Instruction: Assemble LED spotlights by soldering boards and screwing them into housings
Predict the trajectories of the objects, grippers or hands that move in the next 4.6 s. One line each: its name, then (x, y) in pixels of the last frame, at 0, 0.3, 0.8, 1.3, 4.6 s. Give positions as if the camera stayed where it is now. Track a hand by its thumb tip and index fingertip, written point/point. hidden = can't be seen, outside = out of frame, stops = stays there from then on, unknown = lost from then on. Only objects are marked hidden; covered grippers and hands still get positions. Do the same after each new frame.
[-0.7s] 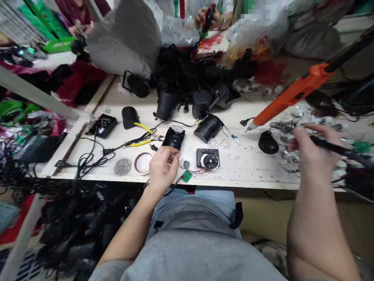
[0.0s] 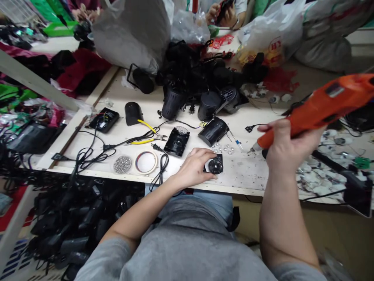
orange electric screwdriver: (306, 124) (308, 137) (300, 168) (292, 167) (304, 180)
round black lens disc: (215, 165) (214, 163) (214, 165) (215, 165) (163, 161)
left hand: (217, 178)/(218, 157) (218, 174)/(215, 157) (216, 172)/(215, 161) (217, 172)/(215, 161) (171, 164)/(164, 152)

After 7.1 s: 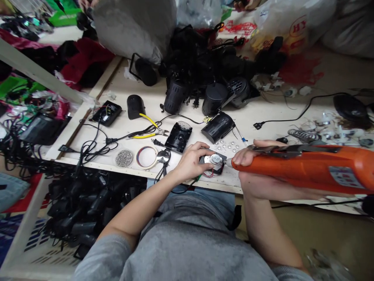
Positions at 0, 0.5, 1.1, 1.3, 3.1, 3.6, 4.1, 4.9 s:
orange electric screwdriver: (304, 165) (292, 158) (295, 167) (279, 145) (314, 116) stops
white LED board: (216, 162) (215, 162) (214, 162) (214, 162) (210, 157) stops
small white and silver motor: (215, 159) (214, 159) (214, 158) (212, 157) (216, 157) (190, 166) (192, 165) (223, 164)
left hand: (213, 166)/(216, 155) (214, 166)/(215, 155) (214, 161)/(210, 163) (210, 160)/(207, 161) (207, 166)/(208, 167) (191, 159)/(191, 160) (196, 173)/(194, 173) (209, 173)/(209, 172)
right hand: (342, 194)/(257, 144) (336, 176)/(243, 147) (335, 186)/(249, 144) (311, 160)/(230, 136) (213, 155)/(211, 153) (230, 171)/(224, 170) (212, 179)/(208, 180) (225, 165)/(224, 159)

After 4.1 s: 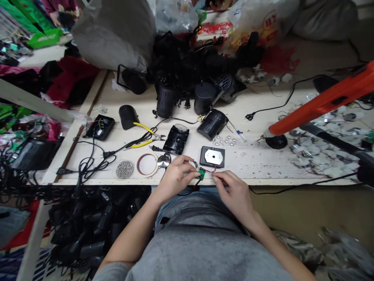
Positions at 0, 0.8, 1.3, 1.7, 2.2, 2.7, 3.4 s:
small white and silver motor: (193, 165) (223, 159) (229, 159) (230, 172) (227, 173) (215, 158) (209, 153)
left hand: (199, 172)/(196, 172) (211, 170)/(211, 169) (211, 170)/(211, 168) (210, 171)/(211, 168) (208, 171)/(210, 169) (208, 171)/(212, 166) (208, 171)/(212, 166)
right hand: (216, 176)/(211, 177) (225, 160)/(223, 154) (228, 160)/(230, 157) (227, 173)/(229, 171) (221, 174)/(228, 172) (216, 160)/(211, 155) (214, 153)/(211, 149)

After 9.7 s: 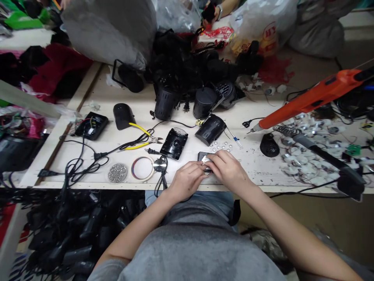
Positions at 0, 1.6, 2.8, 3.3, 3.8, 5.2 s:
orange electric screwdriver: (307, 100) (314, 100) hidden (326, 144) hidden (287, 146)
small white and silver motor: (206, 159) (213, 161) stops
left hand: (206, 176)/(209, 174) (209, 169)/(212, 166) (218, 181)/(222, 183) (214, 172)/(213, 170) (215, 170)/(216, 168) (214, 171)/(217, 170)
right hand: (207, 162)/(205, 160) (273, 106)/(290, 82) unknown

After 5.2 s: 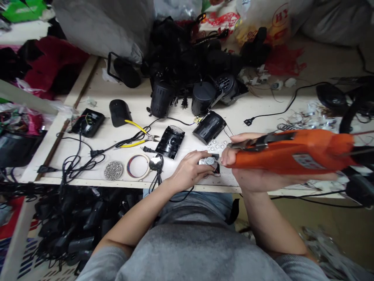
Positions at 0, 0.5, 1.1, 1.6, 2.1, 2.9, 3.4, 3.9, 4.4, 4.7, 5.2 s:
orange electric screwdriver: (286, 154) (276, 154) (264, 155) hidden hidden (277, 170) (265, 166) (280, 169) (294, 173) (301, 172) (319, 179)
white LED board: (209, 164) (207, 164) (205, 163) (207, 164) (209, 165) (211, 163) (210, 161) (189, 160) (187, 164) (199, 166) (211, 167)
small white and silver motor: (209, 161) (208, 162) (205, 161) (207, 162) (209, 162) (210, 161) (210, 159) (206, 161) (202, 162) (199, 164) hidden
small green circuit board: hidden hidden hidden hidden hidden hidden (200, 183) (193, 178) (191, 180) (194, 182) hidden
left hand: (210, 172)/(214, 171) (205, 176)/(209, 173) (211, 170)/(208, 156) (209, 167)/(205, 160) (211, 168)/(212, 155) (206, 163)/(211, 160) (208, 162)/(212, 158) (187, 163)/(187, 152) (184, 167)/(187, 154) (197, 166)/(199, 159) (207, 168)/(213, 161)

